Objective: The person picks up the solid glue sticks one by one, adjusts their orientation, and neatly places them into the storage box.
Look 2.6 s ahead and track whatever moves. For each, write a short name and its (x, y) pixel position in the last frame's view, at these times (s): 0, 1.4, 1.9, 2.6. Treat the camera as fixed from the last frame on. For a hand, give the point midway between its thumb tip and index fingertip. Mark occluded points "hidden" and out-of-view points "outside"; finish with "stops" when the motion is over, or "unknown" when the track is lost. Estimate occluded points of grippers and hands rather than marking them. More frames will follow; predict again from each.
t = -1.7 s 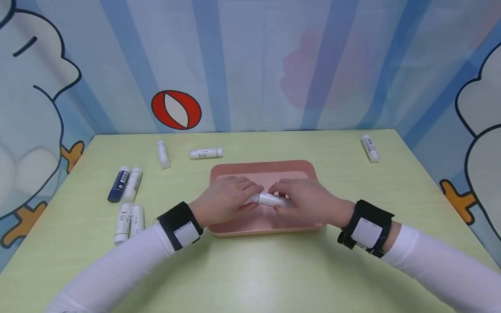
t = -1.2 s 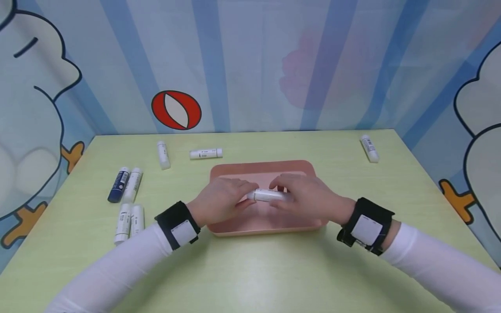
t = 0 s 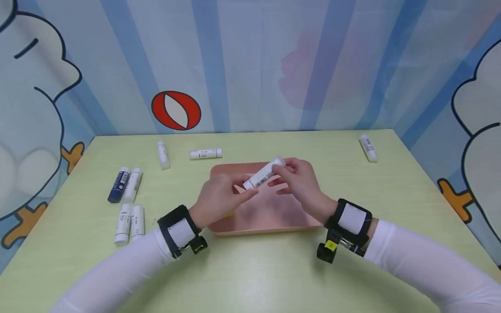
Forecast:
white glue stick with barcode: (264, 174) (242, 194) (238, 198) (238, 198)
left hand: (255, 185) (218, 190) stops
right hand: (272, 164) (243, 176) (238, 182) (240, 174)

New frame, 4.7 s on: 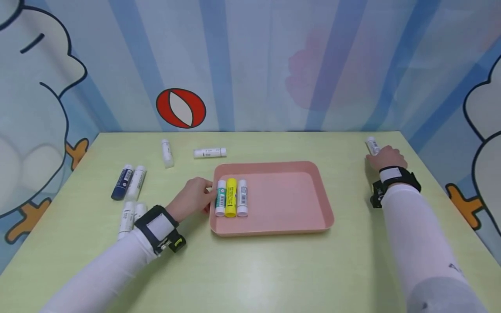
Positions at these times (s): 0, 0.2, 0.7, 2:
white glue stick with gray print: (373, 148) (373, 148) (374, 148) (337, 133)
right hand: (367, 157) (367, 159) (370, 159) (335, 145)

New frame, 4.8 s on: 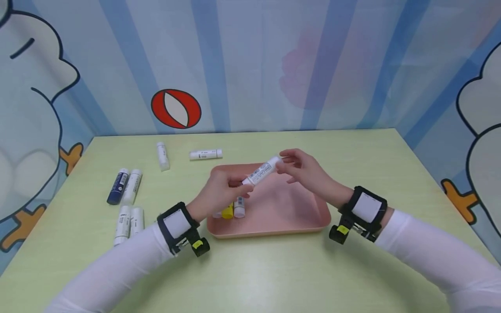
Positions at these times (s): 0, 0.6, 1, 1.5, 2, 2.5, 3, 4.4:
white glue stick with gray print: (262, 172) (265, 172) (268, 177) (265, 190) (257, 195) (253, 198) (249, 198) (248, 198)
left hand: (254, 182) (257, 185) (241, 181) (217, 189) stops
right hand: (275, 159) (271, 160) (272, 162) (266, 172) (256, 177) (249, 182) (246, 184) (277, 154)

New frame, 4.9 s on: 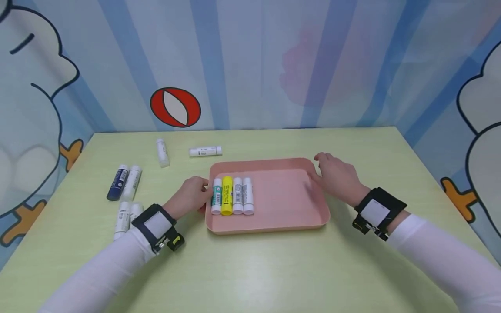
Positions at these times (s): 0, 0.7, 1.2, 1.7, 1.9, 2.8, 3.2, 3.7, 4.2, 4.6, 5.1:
white glue stick with small black label: (136, 212) (136, 212) (136, 212) (136, 212) (136, 212) (145, 222) (150, 217) (175, 195) (214, 185) (244, 183) (264, 192)
white glue stick with dark text: (122, 221) (122, 221) (122, 221) hidden hidden hidden hidden (136, 230) (149, 220) (159, 211) (169, 202)
left hand: (217, 189) (216, 188) (199, 180) (155, 195) (151, 202) (157, 211) (163, 198) (184, 180) (221, 172) (249, 170) (269, 177)
right hand: (308, 166) (307, 175) stops

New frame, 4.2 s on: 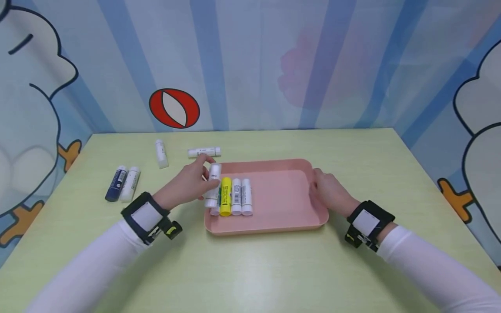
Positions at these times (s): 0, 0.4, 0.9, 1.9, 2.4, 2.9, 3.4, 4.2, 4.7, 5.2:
white glue stick with small black label: (213, 185) (242, 184) (263, 194) (257, 199) (258, 198) (255, 195) stops
white glue stick with dark text: (147, 220) (157, 211) (168, 202) hidden hidden (202, 209) (202, 209) (203, 207) (195, 204) (194, 205)
left hand: (219, 173) (247, 171) (268, 177) (260, 186) (260, 185) (244, 171) (202, 176) (206, 193) stops

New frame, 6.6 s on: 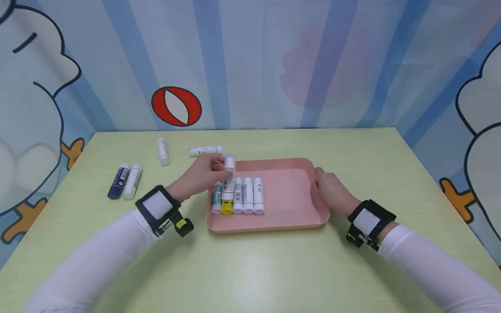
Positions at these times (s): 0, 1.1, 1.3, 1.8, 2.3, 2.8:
white glue stick with dark text: (229, 178) (300, 193) (307, 195) stops
left hand: (231, 168) (297, 182) (303, 181) (303, 181) (300, 182) (300, 177)

